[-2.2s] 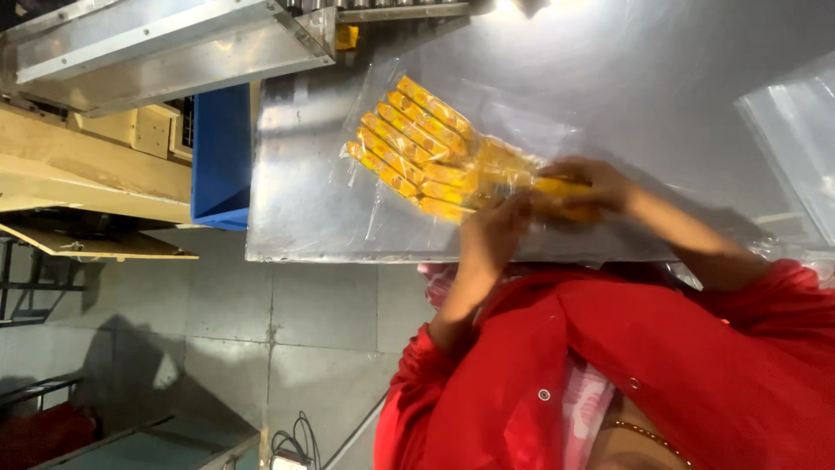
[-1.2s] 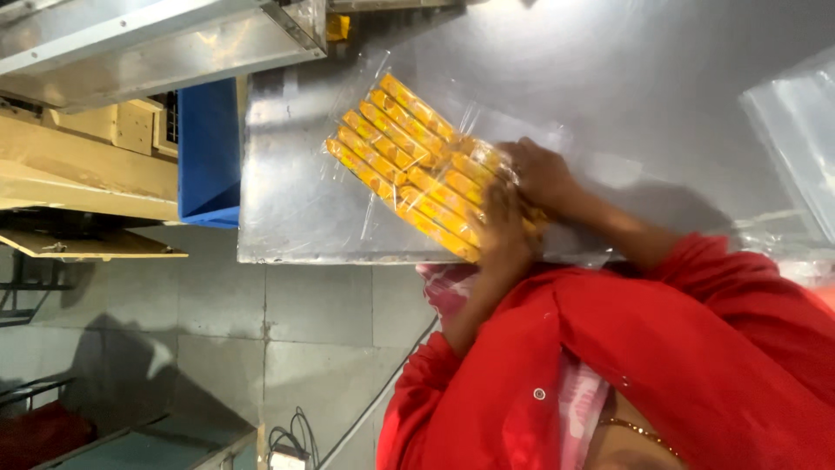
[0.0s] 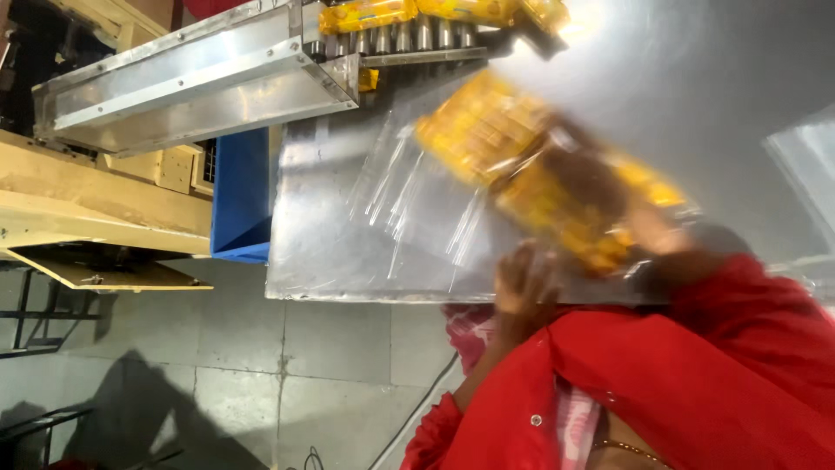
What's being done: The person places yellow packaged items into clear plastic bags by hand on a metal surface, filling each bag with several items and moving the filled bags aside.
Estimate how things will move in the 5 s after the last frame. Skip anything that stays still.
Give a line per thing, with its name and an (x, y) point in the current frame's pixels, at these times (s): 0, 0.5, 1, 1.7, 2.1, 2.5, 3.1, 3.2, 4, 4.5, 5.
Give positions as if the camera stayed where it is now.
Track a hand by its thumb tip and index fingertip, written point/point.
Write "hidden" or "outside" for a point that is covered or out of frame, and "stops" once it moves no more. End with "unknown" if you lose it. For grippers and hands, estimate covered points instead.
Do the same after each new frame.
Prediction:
clear plastic bag of yellow packets: (541, 172) (771, 15) hidden hidden hidden hidden hidden hidden hidden hidden hidden
clear plastic bag: (489, 215) (489, 215) (531, 213) (525, 223) (542, 210) (531, 211) (497, 199) (504, 202) (504, 203) (504, 213) (512, 221)
bunch of yellow packets: hidden hidden hidden hidden hidden hidden outside outside (595, 51) (543, 45) (592, 99)
left hand: (557, 281)/(549, 253) (507, 226)/(479, 187) (477, 218)/(466, 193) (473, 239)/(461, 213) (529, 242)/(516, 230) (530, 255)/(516, 243) (480, 267)/(482, 264) (482, 264)/(483, 263) (478, 256)/(477, 253) stops
right hand: (534, 147)/(535, 133) (692, 55)/(705, 35) (576, 191)/(578, 165) (531, 208)/(530, 212) (522, 221)/(536, 225) (514, 232)/(536, 240) (464, 59)/(456, 10) (471, 39)/outside (595, 79)/(611, 39) (543, 67)/(563, 31) (583, 130)/(618, 86)

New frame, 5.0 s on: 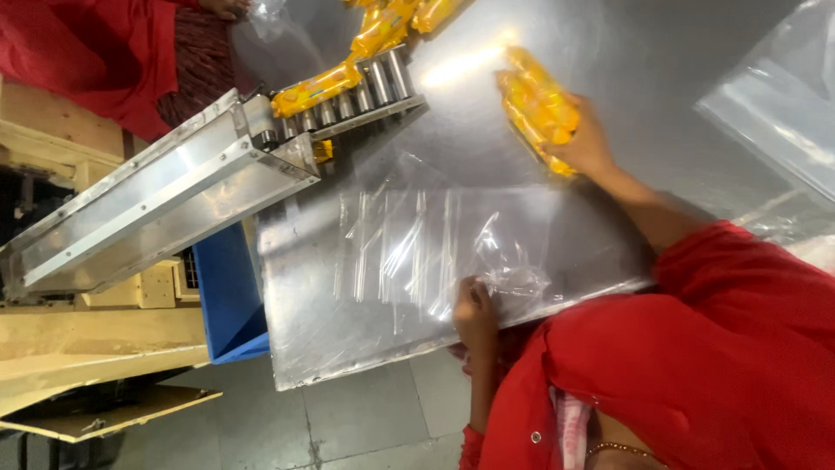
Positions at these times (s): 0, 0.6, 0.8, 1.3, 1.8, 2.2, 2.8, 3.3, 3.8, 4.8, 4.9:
clear plastic bag: (496, 255) (485, 243) (489, 242) (485, 237) (460, 229) (430, 230) (438, 230) (447, 222) (441, 228) stops
bunch of yellow packets: (539, 111) (537, 135) (540, 196) (521, 264) (484, 236) (405, 219) (437, 220) stops
bunch of yellow packets: hidden (587, 140) (587, 140) (587, 140) (587, 140) (587, 140) (562, 126) (476, 32) outside (550, 69) (548, 74)
left hand: (478, 282)/(477, 280) (456, 262)/(454, 254) (462, 251)/(458, 242) (461, 251)/(463, 243) (528, 270)/(522, 261) (538, 291)/(533, 278) (463, 291)/(460, 280) (477, 280)/(476, 270) (475, 282)/(474, 274) stops
right hand: (538, 142)/(559, 96) (552, 171)/(548, 125) (602, 215)/(554, 195) (552, 290)/(524, 256) (525, 251)/(510, 230) (441, 266)/(432, 233) (574, 153)/(563, 111) (483, 64)/(485, 37) (508, 8)/outside (558, 117)/(564, 61) (554, 121)/(554, 74)

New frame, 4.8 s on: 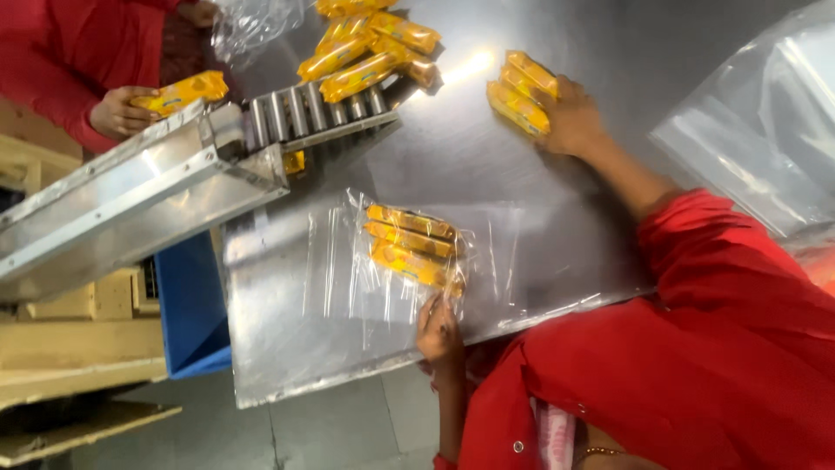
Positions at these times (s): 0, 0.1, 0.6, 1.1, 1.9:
clear plastic bag: (415, 248) (416, 245) (418, 258) (434, 259) (426, 257)
bunch of yellow packets: (414, 244) (414, 244) (405, 247) (413, 243) (432, 232)
bunch of yellow packets: (526, 95) (524, 100) (506, 281) (434, 285) (409, 283)
left hand: (446, 303)/(446, 295) (446, 303)/(446, 295) (436, 276)/(437, 263) (509, 271)/(510, 263) (477, 314)/(472, 304)
right hand: (534, 141)/(540, 87) (530, 145)/(531, 99) (550, 290)/(519, 259) (480, 292)/(466, 269) (514, 330)/(479, 325)

